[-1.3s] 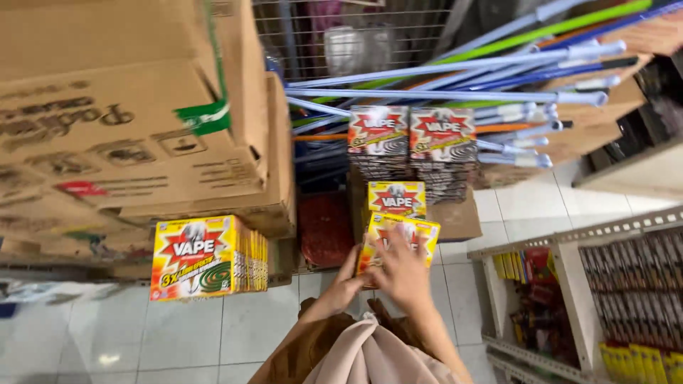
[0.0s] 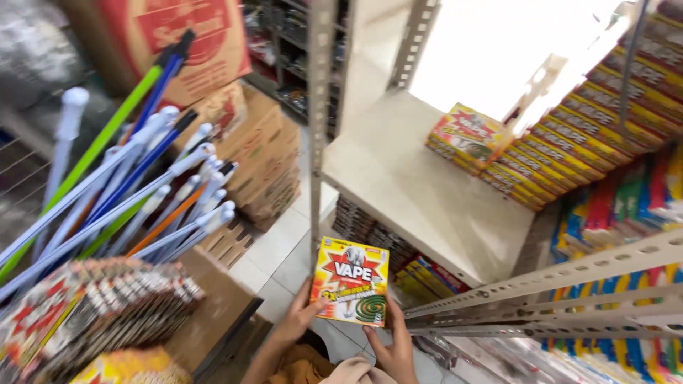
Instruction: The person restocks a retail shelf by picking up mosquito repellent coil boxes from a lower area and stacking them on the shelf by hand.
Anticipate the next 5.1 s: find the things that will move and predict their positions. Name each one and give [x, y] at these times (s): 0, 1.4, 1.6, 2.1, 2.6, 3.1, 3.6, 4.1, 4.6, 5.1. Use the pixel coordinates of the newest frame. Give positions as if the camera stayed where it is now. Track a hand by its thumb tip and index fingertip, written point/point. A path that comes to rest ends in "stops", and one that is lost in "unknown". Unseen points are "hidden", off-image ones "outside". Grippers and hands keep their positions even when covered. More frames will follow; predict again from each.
yellow VAPE mosquito coil box: [351, 282] [459, 125] [457, 125] [463, 126] [479, 123] stops
yellow VAPE mosquito coil box: [128, 370] [128, 370] [128, 370] [128, 370] [128, 370] [128, 370] [128, 370] [128, 370] outside outside
left hand: [326, 301]/[326, 276] [422, 121]/[418, 102] [421, 118]/[419, 100] [419, 117]/[424, 101] [386, 131]/[396, 120] [198, 349]/[190, 331] outside outside outside outside
right hand: [363, 328]/[384, 295] [452, 148]/[463, 136] [451, 147]/[466, 133] [453, 150]/[473, 132] [424, 147]/[448, 125] [266, 252]/[269, 222] [137, 369]/[122, 360] [118, 376]/[121, 347] outside outside

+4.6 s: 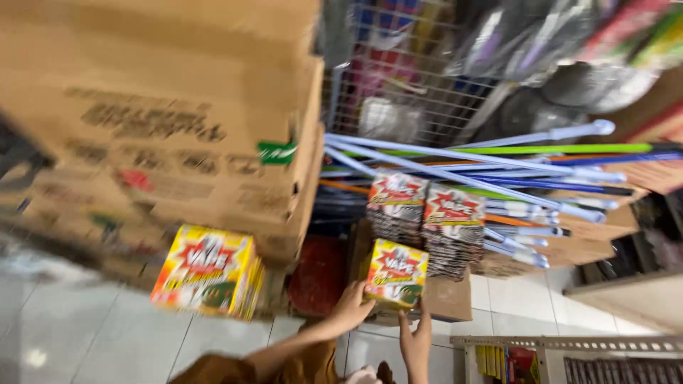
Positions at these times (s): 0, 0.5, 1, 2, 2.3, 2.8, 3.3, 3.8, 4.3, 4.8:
yellow VAPE mosquito coil box: [397, 273] [432, 296] outside outside outside outside outside outside outside hidden
left hand: [372, 302]/[367, 284] [391, 311]/[387, 288] outside outside outside outside outside outside outside [522, 353]/[526, 343]
right hand: [403, 311]/[420, 297] [441, 335]/[448, 330] outside outside outside outside outside outside outside [581, 383]/[575, 370]

